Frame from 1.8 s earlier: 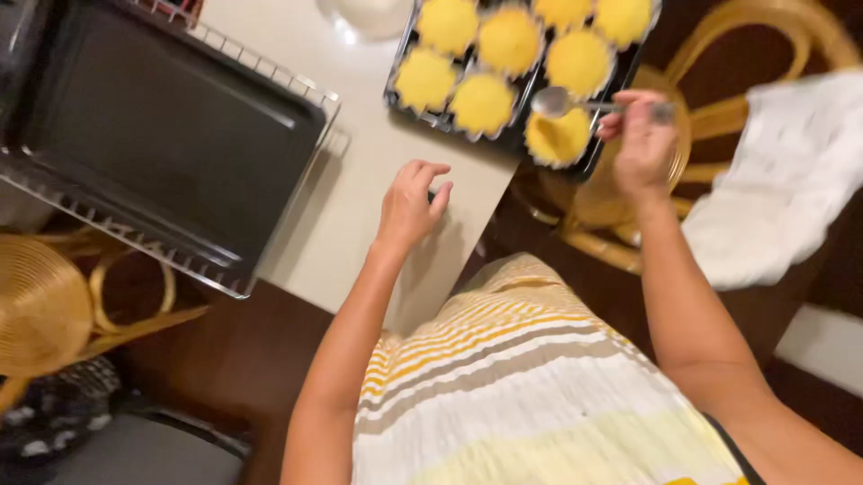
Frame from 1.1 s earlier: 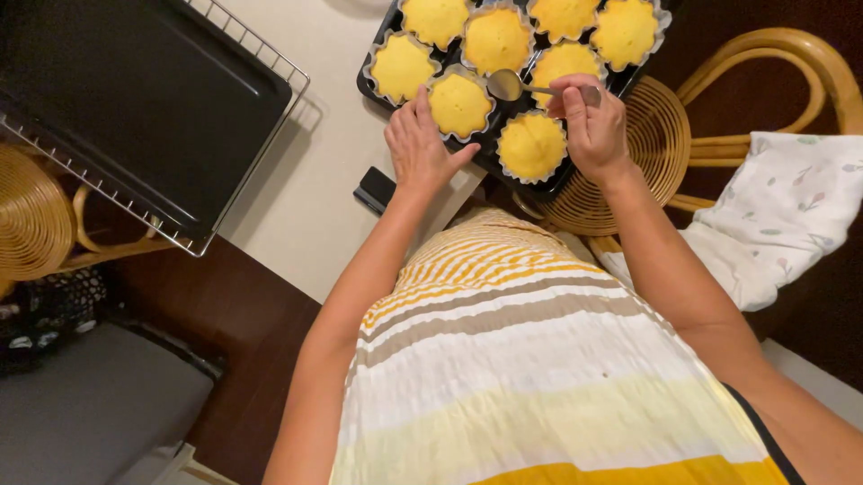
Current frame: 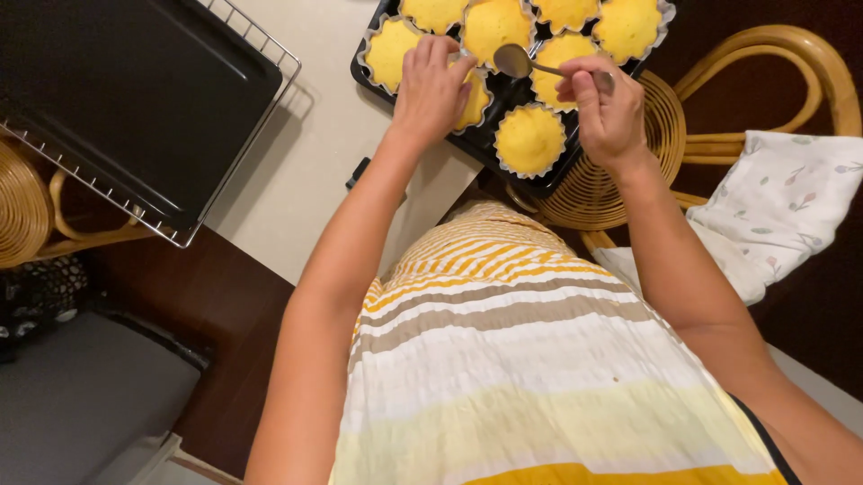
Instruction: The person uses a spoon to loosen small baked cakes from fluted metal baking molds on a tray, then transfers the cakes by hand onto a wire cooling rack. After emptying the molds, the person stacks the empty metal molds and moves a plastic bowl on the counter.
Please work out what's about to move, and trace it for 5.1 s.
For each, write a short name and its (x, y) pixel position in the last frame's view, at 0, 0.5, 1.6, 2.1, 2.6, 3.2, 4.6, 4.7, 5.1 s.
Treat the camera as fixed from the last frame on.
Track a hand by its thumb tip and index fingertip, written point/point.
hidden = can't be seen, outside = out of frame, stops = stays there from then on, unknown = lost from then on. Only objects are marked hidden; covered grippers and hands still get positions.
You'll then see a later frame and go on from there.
metal spoon: (553, 70) (561, 80) (532, 80) (537, 62) (534, 60) (537, 53) (178, 96) (188, 91) (263, 66)
yellow cake in paper liner: (460, 98) (464, 96) (471, 90) (472, 93) (470, 92) (465, 77) (25, 92) outside outside
left hand: (472, 87)/(473, 53) (469, 66)/(464, 61) (481, 70)/(478, 61) (478, 70)/(482, 60) (488, 77)/(483, 65) (455, 103)/(419, 55) outside outside outside
right hand: (581, 70)/(567, 69) (596, 79)/(580, 77) (546, 88)/(542, 85) (560, 49)/(547, 55) (558, 46)/(544, 53) (579, 25)/(552, 37) (204, 66)/(201, 75) (216, 62)/(210, 69) (295, 46)/(290, 66)

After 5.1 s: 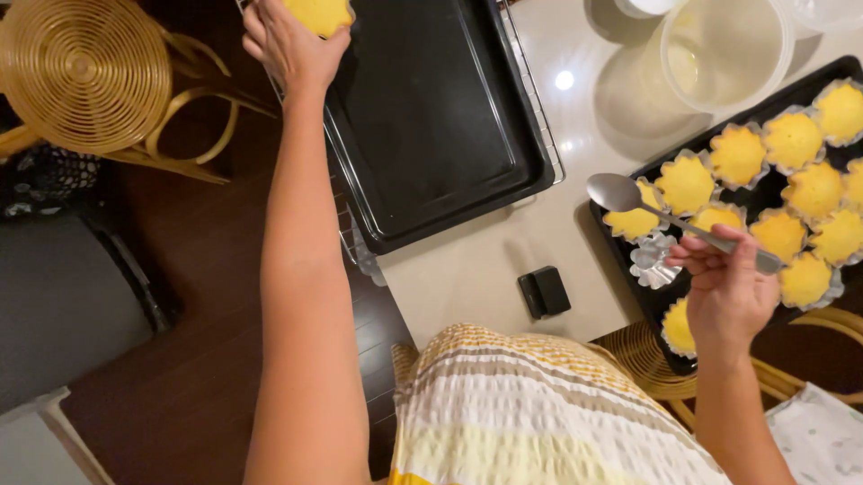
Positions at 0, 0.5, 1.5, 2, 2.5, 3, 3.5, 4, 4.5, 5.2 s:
metal spoon: (681, 224) outside (844, 255) (850, 255) outside (853, 250) (797, 229) (787, 231) (678, 177) (763, 192)
yellow cake in paper liner: (318, 11) outside stops
yellow cake in paper liner: (632, 212) (632, 212) (663, 165) (681, 177) (696, 179) (704, 178) (713, 189) (712, 191) (456, 71) (339, 14)
left hand: (342, 27)/outside (586, 125)/(600, 80) (740, 212)/(736, 210) (756, 214)/(745, 213) (761, 216)/(749, 214) (767, 218)/(757, 216) (767, 227)/(761, 200) (722, 235)/(749, 161) (487, 107)/(428, 43) (354, 47)/outside
right hand: (755, 245)/(715, 244) outside outside/(857, 259) outside/(862, 255) outside outside (842, 229)/(812, 225) (841, 239)/(807, 230) (746, 189)/(711, 178) (837, 223)/(802, 212)

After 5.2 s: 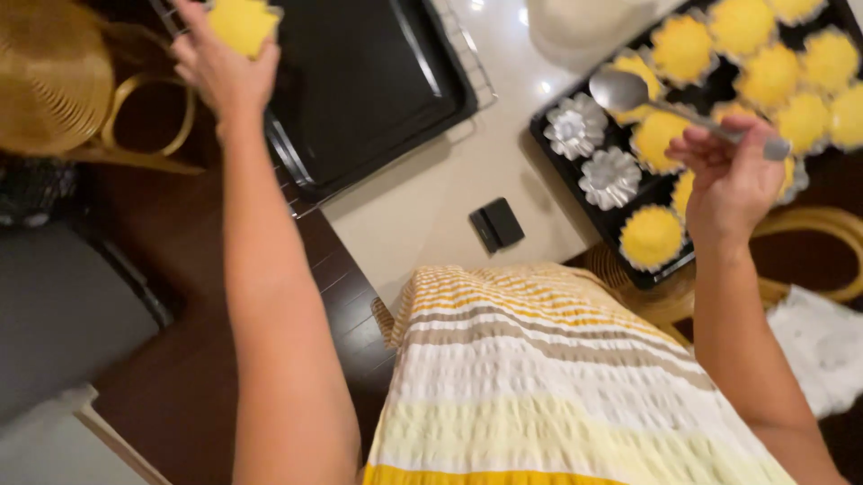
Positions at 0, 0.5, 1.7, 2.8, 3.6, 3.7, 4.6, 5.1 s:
metal spoon: (688, 117) (767, 148) outside outside (821, 146) (822, 145) (701, 115) (811, 133)
yellow cake in paper liner: (243, 23) (251, 22) (295, 25) stops
golden cake in paper liner: (661, 140) (661, 140) (650, 111) (679, 138) (721, 124) (723, 119) (304, 57) (325, 40)
left hand: (264, 53)/outside (271, 46)/(176, 8) (749, 90)/(767, 78) (774, 114)/(771, 113) (742, 159)/(821, 64) (737, 157)/(817, 57) (327, 77)/(254, 8) (341, 62)/outside
right hand: (762, 134)/(729, 130) (844, 177)/(803, 167) outside outside outside/(845, 142) outside/(845, 139) (781, 130)/(743, 128) outside/(847, 157)

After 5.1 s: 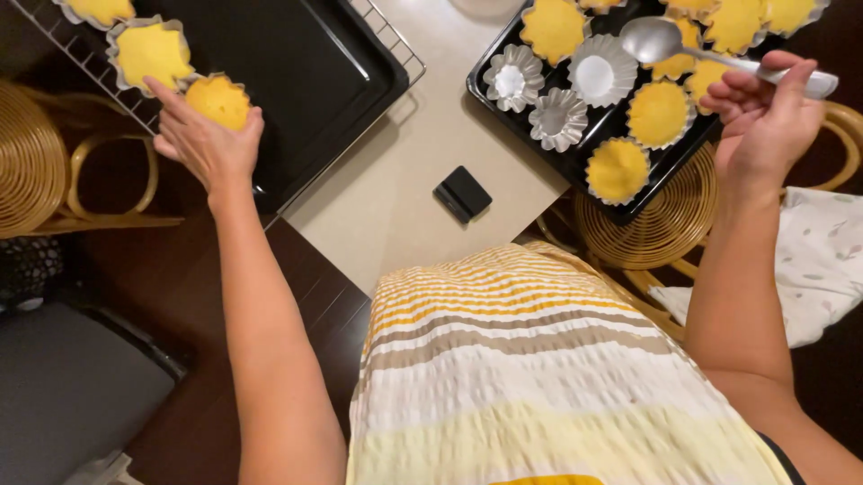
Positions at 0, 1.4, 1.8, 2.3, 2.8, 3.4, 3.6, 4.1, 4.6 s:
metal spoon: (725, 61) (760, 2) (750, 2) (743, 2) (738, 19) (702, 27) (695, 19) (621, 45) outside
golden cake in paper liner: (217, 105) (279, 129) stops
yellow cake in paper liner: (554, 27) (582, 31) (587, 31) (596, 39) (582, 56) (597, 53) (589, 42) (328, 158) (329, 149)
fluted metal mold: hidden hidden hidden hidden (583, 71) (584, 54) (584, 48) (585, 34) (585, 34)
left hand: (251, 116)/(141, 83) (655, 17)/(647, 22) (661, 17)/(653, 21) (660, 61)/outside (640, 48)/outside (612, 80)/outside (602, 78)/outside (369, 173)/(295, 136) (389, 156)/(304, 121)
right hand: (813, 73)/(766, 75) outside outside outside outside/(757, 14) outside/(714, 16) outside/(712, 3) (685, 5)/(660, 29) outside

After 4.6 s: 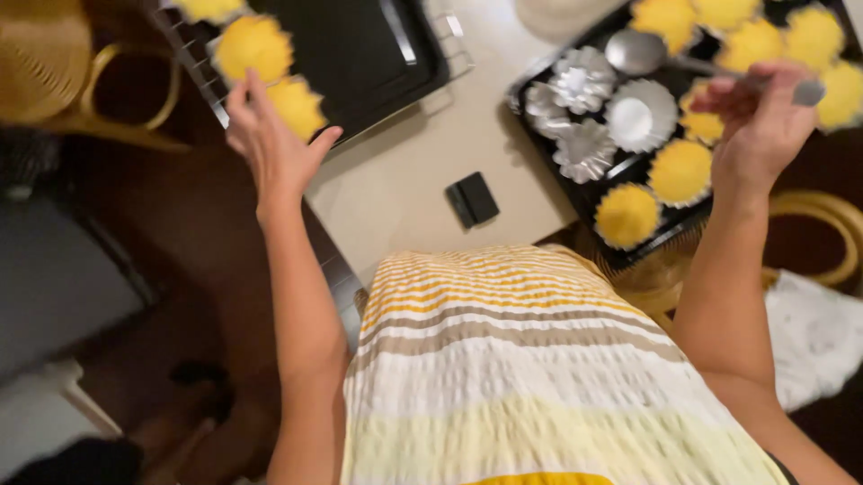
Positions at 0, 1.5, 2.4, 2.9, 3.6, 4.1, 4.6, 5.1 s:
metal spoon: (712, 70) (851, 41) (783, 43) (592, 59) (672, 73) outside outside (780, 345)
yellow cake in paper liner: (293, 109) (280, 136) stops
golden cake in paper liner: (663, 19) outside outside (495, 27) (266, 0) (453, 149) stops
left hand: (334, 133)/(247, 70) (748, 14)/(746, 11) (724, 40)/outside (499, 69)/outside (304, 33)/outside (660, 80)/(678, 39) (780, 118)/(786, 106) (646, 315)/(695, 271)
right hand: (792, 77)/(756, 84) outside (841, 44)/(800, 42) (654, 56)/(625, 56) (749, 87)/(716, 85) outside outside (826, 354)/(801, 355)

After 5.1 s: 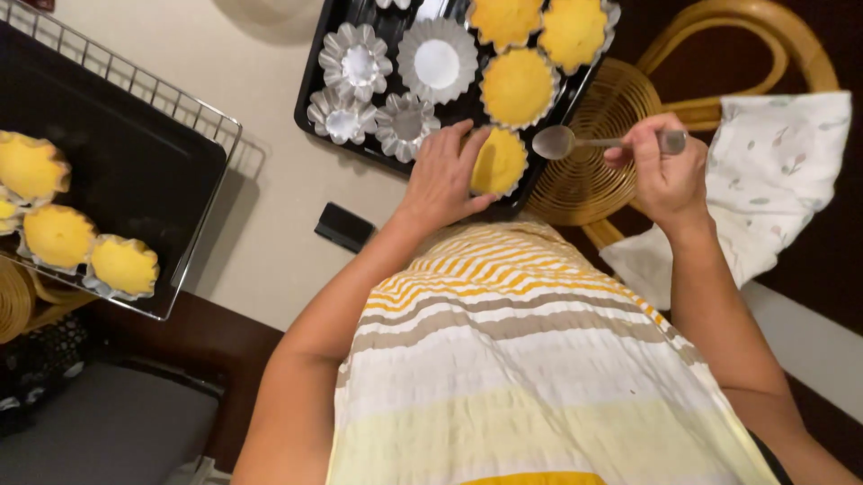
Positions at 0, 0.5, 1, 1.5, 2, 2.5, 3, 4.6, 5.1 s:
metal spoon: (607, 141) (558, 170) (560, 182) (527, 182) (530, 177) (570, 194) (562, 171) (337, 119) (360, 94)
round yellow cake: (494, 162) (494, 162) (494, 162) (426, 156) (430, 153) (480, 159) (481, 161) hidden hidden
left hand: (489, 196)/(485, 129) (491, 199)/(462, 122) (484, 196)/(462, 125) (459, 182)/(453, 180) (460, 178)/(455, 176) (497, 179)/(491, 179) (495, 178)/(488, 177) unknown
right hand: (646, 121)/(635, 136) (581, 156)/(575, 165) (588, 167)/(581, 177) (553, 167)/(548, 176) (561, 167)/(552, 174) (611, 184)/(599, 191) (595, 157)/(583, 164) (366, 85)/(358, 102) (389, 58)/(383, 82)

